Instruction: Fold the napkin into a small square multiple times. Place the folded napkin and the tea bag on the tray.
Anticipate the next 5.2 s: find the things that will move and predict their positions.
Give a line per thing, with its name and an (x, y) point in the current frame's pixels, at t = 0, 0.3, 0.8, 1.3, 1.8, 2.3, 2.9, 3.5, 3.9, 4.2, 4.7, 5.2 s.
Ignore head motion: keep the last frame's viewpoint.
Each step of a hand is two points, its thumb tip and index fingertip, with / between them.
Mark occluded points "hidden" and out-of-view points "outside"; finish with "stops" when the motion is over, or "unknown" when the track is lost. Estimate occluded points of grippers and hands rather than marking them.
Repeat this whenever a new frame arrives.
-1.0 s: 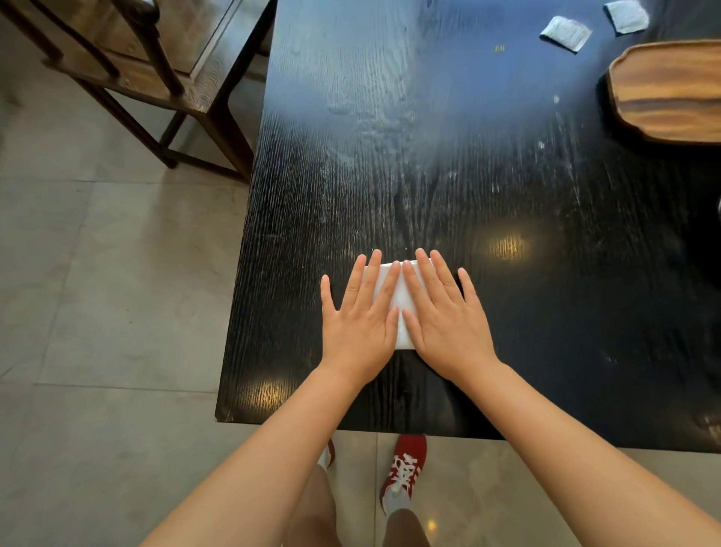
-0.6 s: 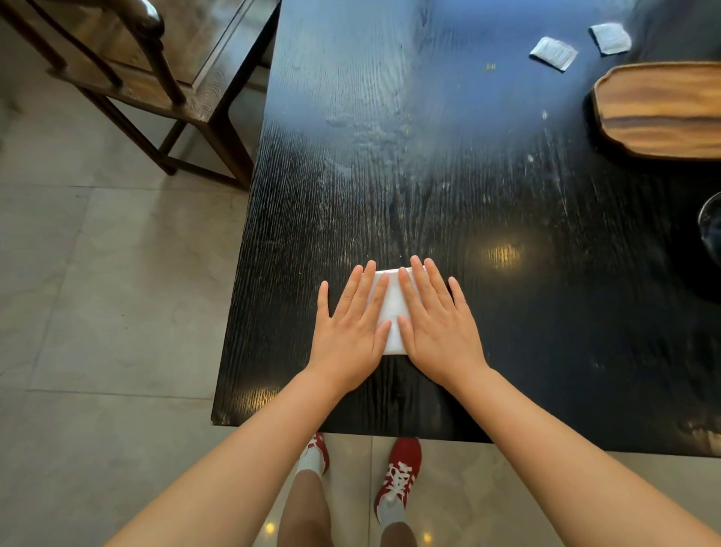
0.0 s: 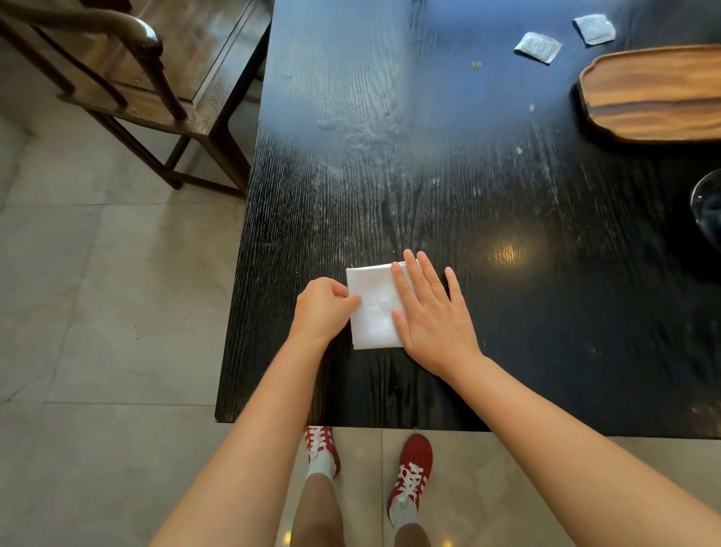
white folded napkin: (389, 306) (394, 306) (395, 318) (425, 342) (537, 362) (568, 286) (613, 190) (689, 79) (670, 84) (674, 83) (661, 92) (661, 92)
left hand: (352, 297)/(349, 304) (362, 302)/(361, 298) (361, 311)/(367, 299) (389, 333)/(389, 329) (485, 368)/(494, 334) (518, 284)/(522, 259) (570, 189)/(573, 173) (640, 88)/(634, 77) (627, 86)/(616, 67) (664, 99)/(654, 57) (654, 50)/(639, 37) (542, 45)/(517, 37)
right hand: (397, 306)/(403, 263) (402, 307)/(416, 257) (432, 312)/(438, 295) (465, 339)/(467, 333) (587, 377)/(580, 347) (612, 299)/(609, 272) (648, 197)/(643, 175) outside/(719, 64) (703, 83)/(706, 69) (695, 86)/(683, 58) (691, 45)/(677, 39) (597, 23)/(610, 24)

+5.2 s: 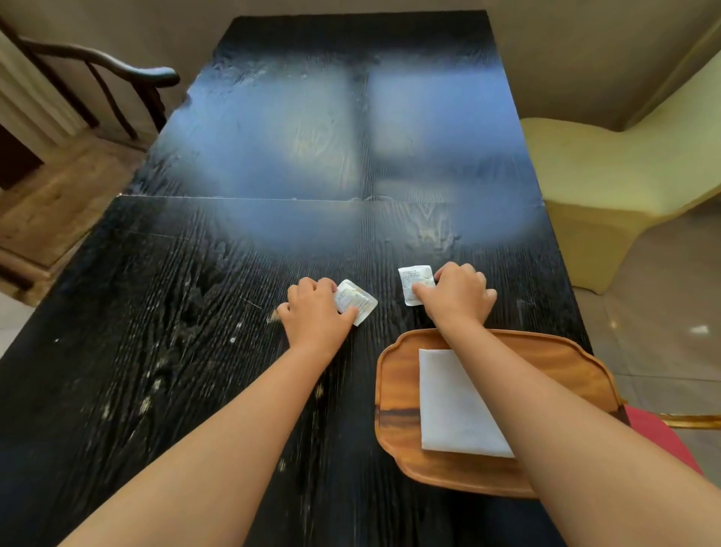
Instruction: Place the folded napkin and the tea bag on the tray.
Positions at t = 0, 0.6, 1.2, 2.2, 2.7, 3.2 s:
silver tea bag packet: (354, 301) (343, 322) (367, 352) hidden hidden hidden
silver tea bag packet: (417, 284) (381, 306) (374, 350) (512, 397) (587, 412) (559, 401)
left hand: (353, 302)/(331, 285) (329, 324)/(331, 314) (344, 348)/(352, 332) (483, 374)/(486, 373) (581, 445)/(586, 403) (580, 511)/(577, 446)
right hand: (419, 280)/(441, 276) (396, 299)/(389, 299) (378, 331)/(376, 332) (520, 372)/(507, 364) (579, 398)/(582, 396) (567, 389)/(567, 392)

